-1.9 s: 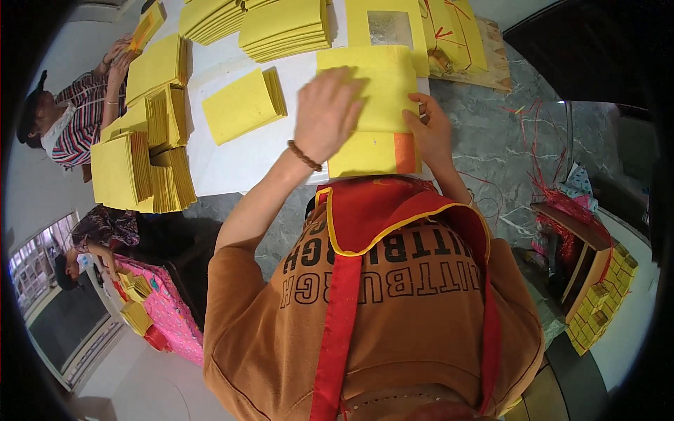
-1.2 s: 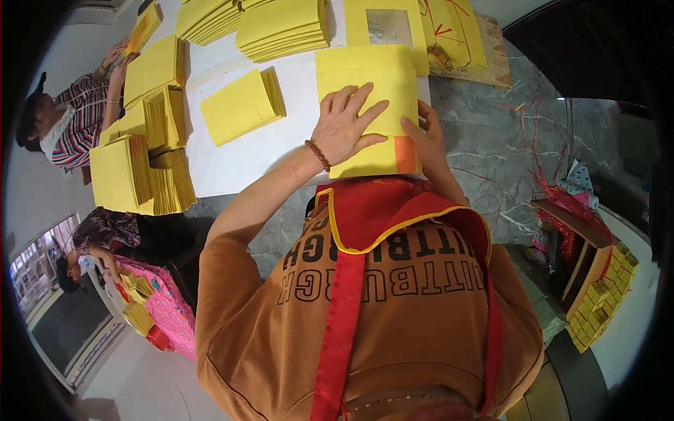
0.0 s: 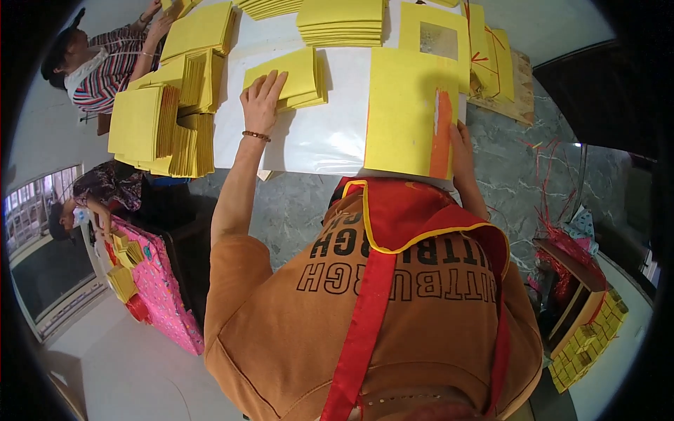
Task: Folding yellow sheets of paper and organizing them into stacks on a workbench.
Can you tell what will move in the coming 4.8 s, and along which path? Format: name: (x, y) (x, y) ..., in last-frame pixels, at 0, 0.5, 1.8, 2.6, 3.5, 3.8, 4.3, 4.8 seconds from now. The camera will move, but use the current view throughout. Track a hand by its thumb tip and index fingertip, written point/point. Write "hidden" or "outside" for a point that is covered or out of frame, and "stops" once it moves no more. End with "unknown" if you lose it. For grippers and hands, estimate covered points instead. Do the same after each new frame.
bunch of yellow sheets with orange stripe: (411, 112) (411, 112) (438, 127) (443, 126) (437, 122) (439, 120) (441, 115) (440, 125)
left hand: (269, 98)/(284, 72) (281, 114)/(294, 85) (404, 146)/(400, 142) (388, 107)/(388, 115) (383, 103)/(386, 109) (380, 95)/(382, 101) (374, 92)/(379, 95) (378, 108)/(384, 111)
right hand: (451, 125)/(450, 119) (453, 125)/(450, 120) (452, 127)/(443, 121) (446, 132)/(448, 114) (450, 130)/(449, 114) (454, 130)/(456, 115) (465, 122)/(460, 106) (470, 110)/(440, 97)

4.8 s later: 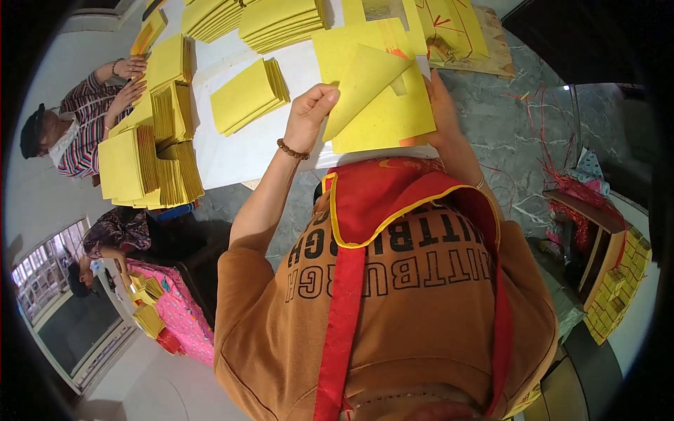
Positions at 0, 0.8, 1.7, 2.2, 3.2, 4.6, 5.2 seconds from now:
bunch of yellow sheets with orange stripe: (372, 86) (373, 85) (373, 84) (372, 84) (373, 85) (508, 57) (395, 74)
left hand: (333, 93)/(342, 94) (322, 87)/(333, 86) (316, 85)/(322, 84) (310, 81)/(319, 80) (325, 89)/(331, 90) (348, 105)/(348, 99) (353, 73)/(361, 59)
right hand: (430, 70)/(397, 66) (425, 72)/(397, 69) (426, 73)/(400, 71) (425, 73)/(398, 70) (425, 71)/(397, 70) (551, 85)/(539, 61) (455, 81)/(436, 65)

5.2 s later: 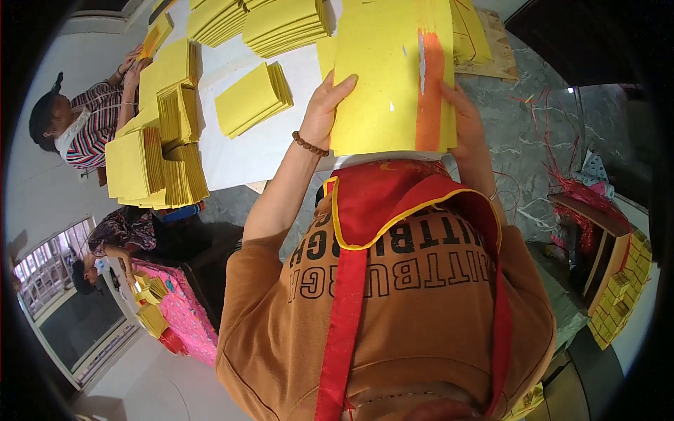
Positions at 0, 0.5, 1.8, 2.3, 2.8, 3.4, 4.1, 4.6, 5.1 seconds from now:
bunch of yellow sheets with orange stripe: (393, 76) (389, 85) (497, 72) (430, 75) (379, 97) (384, 94) (354, 88) (368, 88) (356, 90)
left hand: (351, 76)/(360, 62) (355, 96)/(346, 60) (382, 157)/(389, 115) (336, 88)/(337, 73) (413, 111)/(389, 65) (371, 88)/(375, 72) (279, 77)/(271, 52) (375, 96)/(368, 75) (371, 100)/(362, 79)
right hand: (453, 81)/(434, 66) (446, 76)/(423, 68) (549, 94)/(534, 67) (485, 74)/(460, 55) (430, 67)/(384, 62) (412, 76)/(383, 68) (401, 81)/(389, 67) (406, 61)/(367, 51) (407, 60)/(369, 57)

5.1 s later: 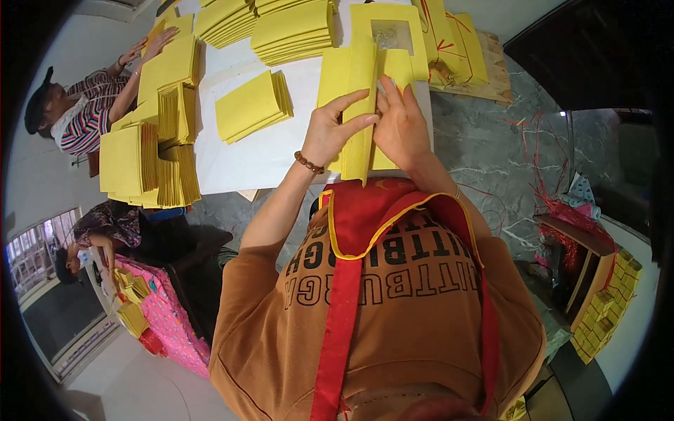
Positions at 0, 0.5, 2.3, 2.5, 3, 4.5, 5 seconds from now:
left hand: (375, 120)/(367, 97) (370, 119)/(369, 93) (358, 110)/(358, 104) (360, 111)/(360, 106) (342, 107)/(346, 103) (379, 122)/(363, 105) (374, 119)/(358, 98)
right hand: (414, 84)/(376, 76) (398, 89)/(375, 81) (376, 107)/(370, 94) (371, 108)/(366, 98) (374, 115)/(370, 95) (381, 103)/(373, 101) (378, 103)/(368, 107)

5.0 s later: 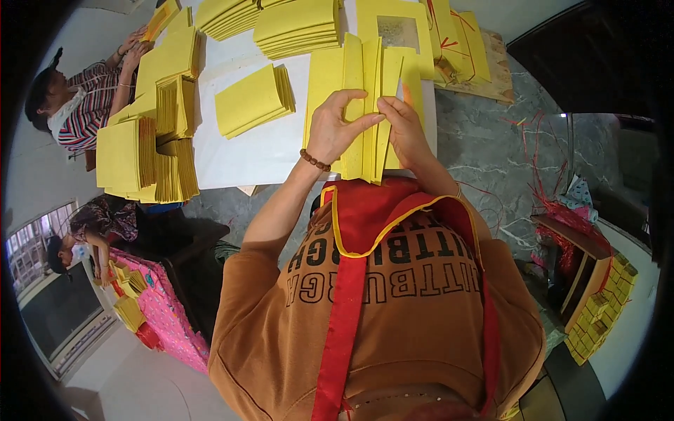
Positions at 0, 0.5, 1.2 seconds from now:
left hand: (377, 118)/(361, 96) (363, 111)/(356, 98) (356, 107)/(356, 104)

